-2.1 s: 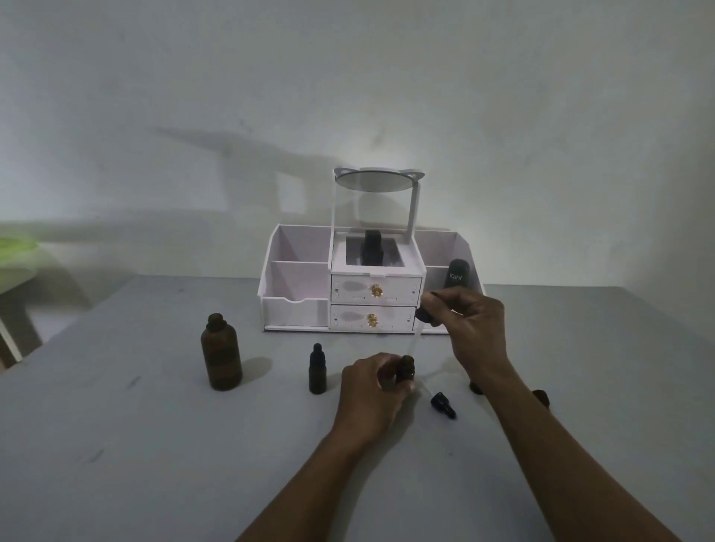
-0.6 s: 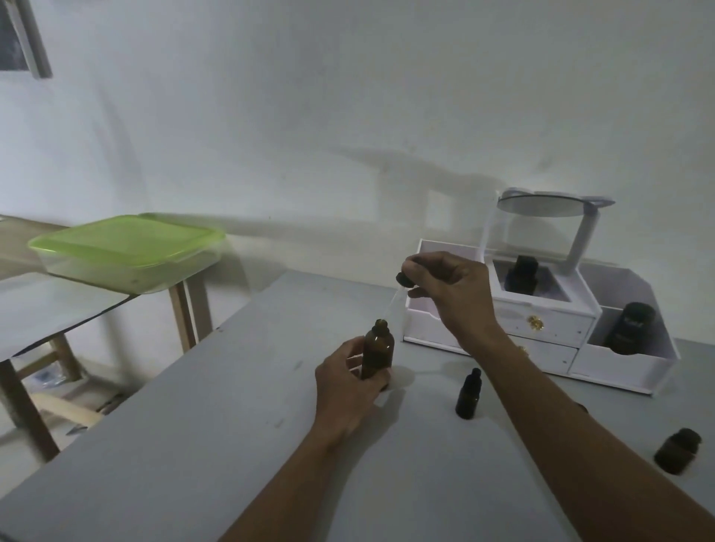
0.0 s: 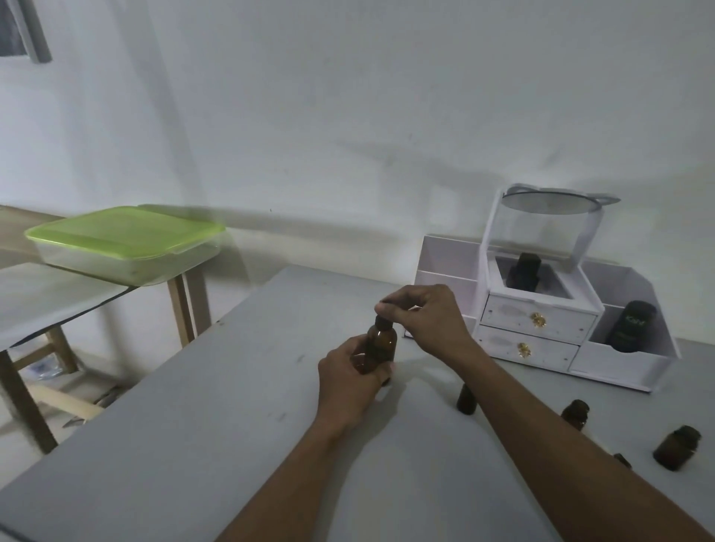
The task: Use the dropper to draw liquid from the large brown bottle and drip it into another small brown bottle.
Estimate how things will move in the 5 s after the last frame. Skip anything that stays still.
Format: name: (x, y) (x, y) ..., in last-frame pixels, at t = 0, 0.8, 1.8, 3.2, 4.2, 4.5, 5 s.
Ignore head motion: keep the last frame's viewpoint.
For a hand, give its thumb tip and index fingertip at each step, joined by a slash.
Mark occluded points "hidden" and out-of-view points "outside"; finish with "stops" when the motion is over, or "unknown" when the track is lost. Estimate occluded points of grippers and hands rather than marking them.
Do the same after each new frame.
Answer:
large black-capped glass dropper: (384, 317) (466, 229) (624, 342) (635, 329) (412, 274) (385, 317) (384, 316)
left hand: (393, 367)/(379, 337) (375, 372)/(351, 355) (599, 433)/(563, 385) (594, 434)/(557, 383) (399, 369)/(373, 334) (392, 364)/(374, 335) (381, 379)/(369, 365)
right hand: (380, 305)/(380, 304) (473, 211)/(468, 212) (623, 321)/(621, 317) (642, 311)/(633, 303) (415, 260)/(415, 254) (379, 305)/(381, 297) (475, 346)/(474, 325)

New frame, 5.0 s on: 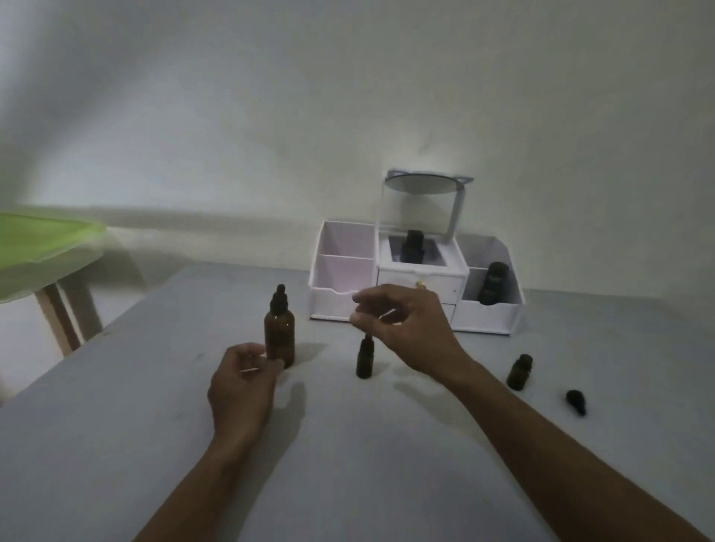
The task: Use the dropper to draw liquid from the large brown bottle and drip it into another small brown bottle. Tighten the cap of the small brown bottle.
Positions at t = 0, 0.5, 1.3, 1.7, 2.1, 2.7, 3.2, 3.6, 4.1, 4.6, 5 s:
small black dropper cap: (481, 395) (478, 394) (469, 327) (453, 342) (452, 347) stops
left hand: (279, 361)/(267, 350) (436, 386)/(432, 374) (461, 368)/(441, 341) (460, 365)/(454, 350) (455, 365)/(451, 350) (455, 367)/(451, 350) (452, 366)/(448, 350) (454, 367)/(448, 349) (458, 368)/(452, 351) (455, 365)/(449, 350) (440, 382)/(419, 349)
right hand: (354, 316)/(354, 298) (466, 393)/(478, 365) (463, 329)/(469, 317) (446, 346)/(450, 328) (440, 353)/(454, 334) (446, 351)/(448, 331) (436, 355)/(445, 331) (442, 352)/(448, 326) (446, 349)/(447, 334) (440, 346)/(448, 335) (449, 324)/(458, 303)

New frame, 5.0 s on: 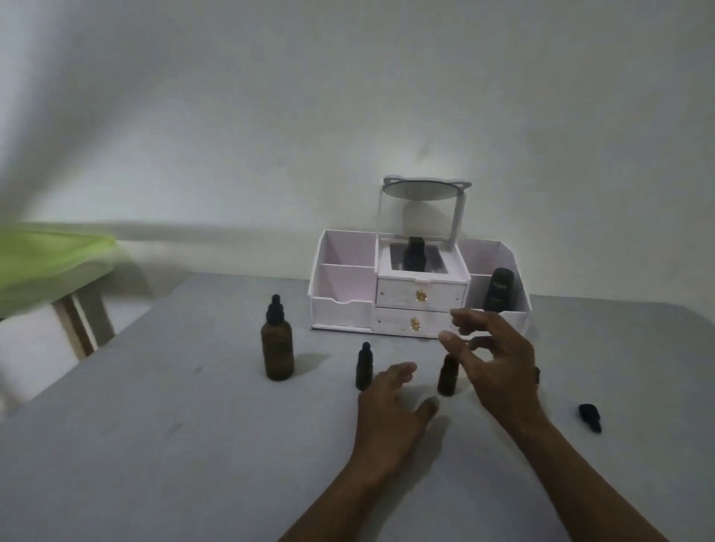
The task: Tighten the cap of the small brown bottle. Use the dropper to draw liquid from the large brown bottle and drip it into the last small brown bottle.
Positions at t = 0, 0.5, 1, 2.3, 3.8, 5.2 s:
large black-capped glass dropper: (275, 312) (275, 312) (277, 314) (464, 246) (574, 324) (391, 261)
left hand: (438, 394)/(417, 359) (275, 362)/(247, 336) (288, 352)/(274, 328) (415, 417)/(402, 399) (546, 392)/(519, 358) (374, 408)/(364, 393)
right hand: (445, 334)/(455, 311) (281, 306)/(289, 281) (274, 301)/(277, 293) (463, 229)/(460, 223) (574, 309)/(574, 305) (399, 251)/(399, 240)

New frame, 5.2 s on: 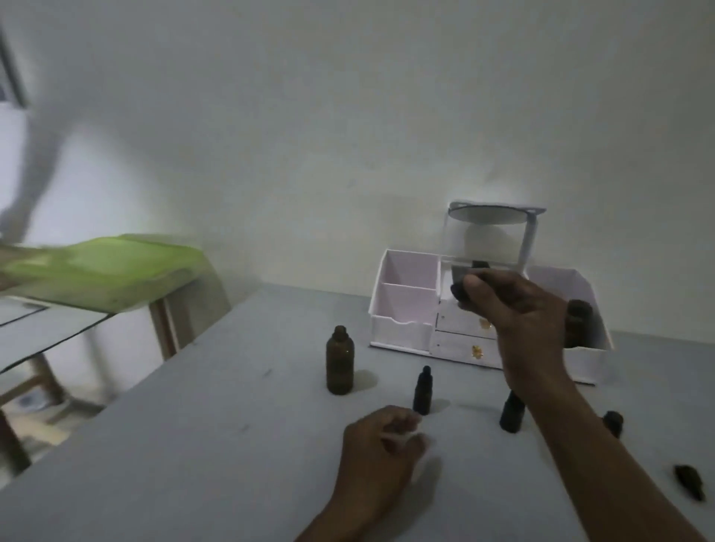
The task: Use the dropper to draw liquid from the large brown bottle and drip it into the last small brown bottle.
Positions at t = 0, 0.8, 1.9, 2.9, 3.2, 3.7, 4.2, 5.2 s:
large black-capped glass dropper: (461, 289) (372, 285) (342, 329) (559, 255) (671, 334) (682, 364) (663, 370) (667, 345)
left hand: (435, 436)/(424, 419) (357, 372)/(329, 337) (350, 368)/(334, 341) (459, 450)/(450, 431) (601, 469)/(569, 423) (644, 445)/(596, 397) (634, 443)/(608, 407) (606, 465)/(586, 422)
right hand: (471, 280)/(470, 269) (375, 274)/(377, 266) (337, 315)/(338, 315) (562, 239)/(560, 228) (671, 318)/(676, 311) (682, 345)/(690, 338) (663, 350)/(661, 346) (679, 329)/(682, 317)

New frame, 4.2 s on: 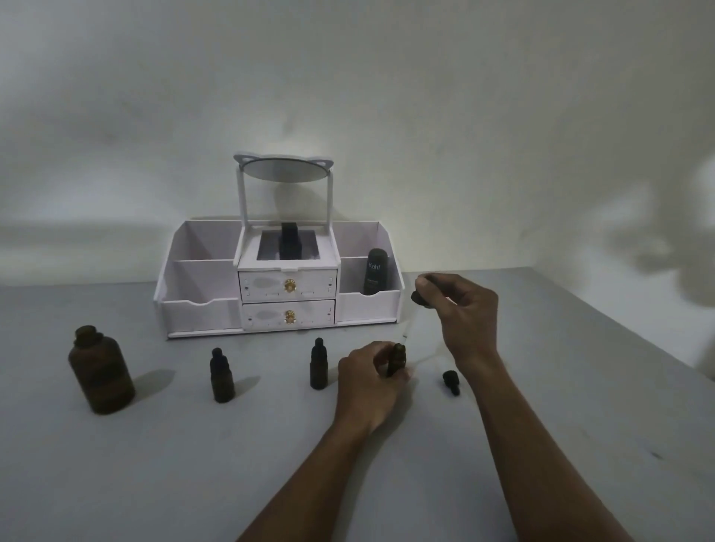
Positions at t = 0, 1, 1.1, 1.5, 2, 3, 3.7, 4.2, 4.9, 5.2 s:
large black-capped glass dropper: (422, 297) (415, 275) (374, 270) (135, 257) (61, 256) (75, 331) (54, 281) (213, 175) (428, 279) (426, 290)
left hand: (413, 365)/(397, 340) (385, 394)/(373, 360) (359, 418)/(351, 387) (124, 413)/(121, 405) (111, 389)/(68, 352) (111, 378)/(89, 348) (120, 381)/(87, 347) (202, 426)/(181, 401) (404, 368)/(377, 333) (415, 369)/(389, 334)
right hand: (421, 280)/(419, 276) (421, 258)/(424, 247) (382, 255)/(383, 242) (149, 241)/(149, 230) (79, 238)/(72, 228) (73, 315)/(73, 312) (51, 266)/(58, 264) (222, 158)/(222, 146) (426, 262)/(428, 259) (423, 274)/(425, 274)

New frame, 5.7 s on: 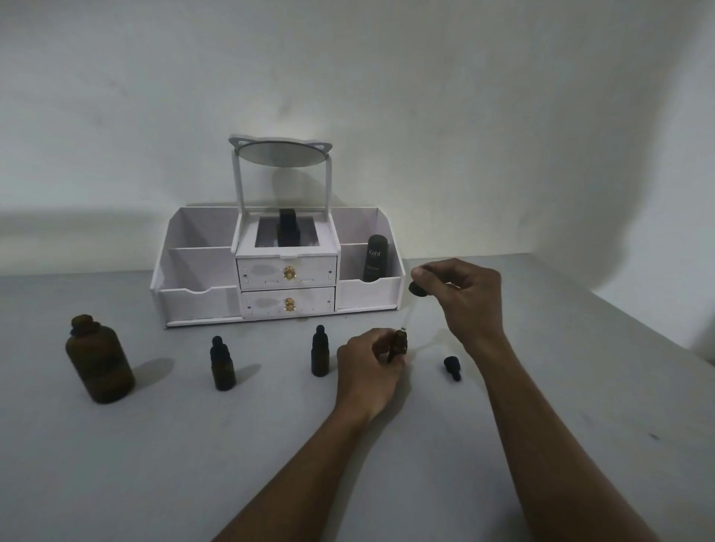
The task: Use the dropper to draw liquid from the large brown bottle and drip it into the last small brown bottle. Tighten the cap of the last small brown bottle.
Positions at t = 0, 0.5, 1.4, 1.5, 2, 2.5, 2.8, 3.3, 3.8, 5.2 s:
large black-capped glass dropper: (419, 287) (415, 288) (327, 244) (261, 236) (64, 223) (53, 235) (56, 285) (81, 318) stops
small black dropper cap: (452, 367) (452, 367) (452, 367) (452, 367) (452, 367) (452, 367) (452, 367) (452, 367) hidden (422, 312)
left hand: (407, 350)/(396, 325) (406, 351)/(395, 325) (320, 411)/(312, 390) (259, 415)/(249, 400) (94, 386)/(57, 354) (116, 373)/(89, 337) (117, 372)/(89, 338) (102, 381)/(37, 346) (298, 413)/(285, 393) (411, 352)/(397, 328)
right hand: (417, 269)/(416, 271) (414, 270)/(413, 276) (326, 226)/(327, 218) (260, 218)/(261, 209) (60, 198)/(58, 190) (49, 212)/(52, 206) (43, 267)/(51, 264) (81, 300)/(103, 264) (390, 326)/(390, 315) (412, 319)/(415, 305)

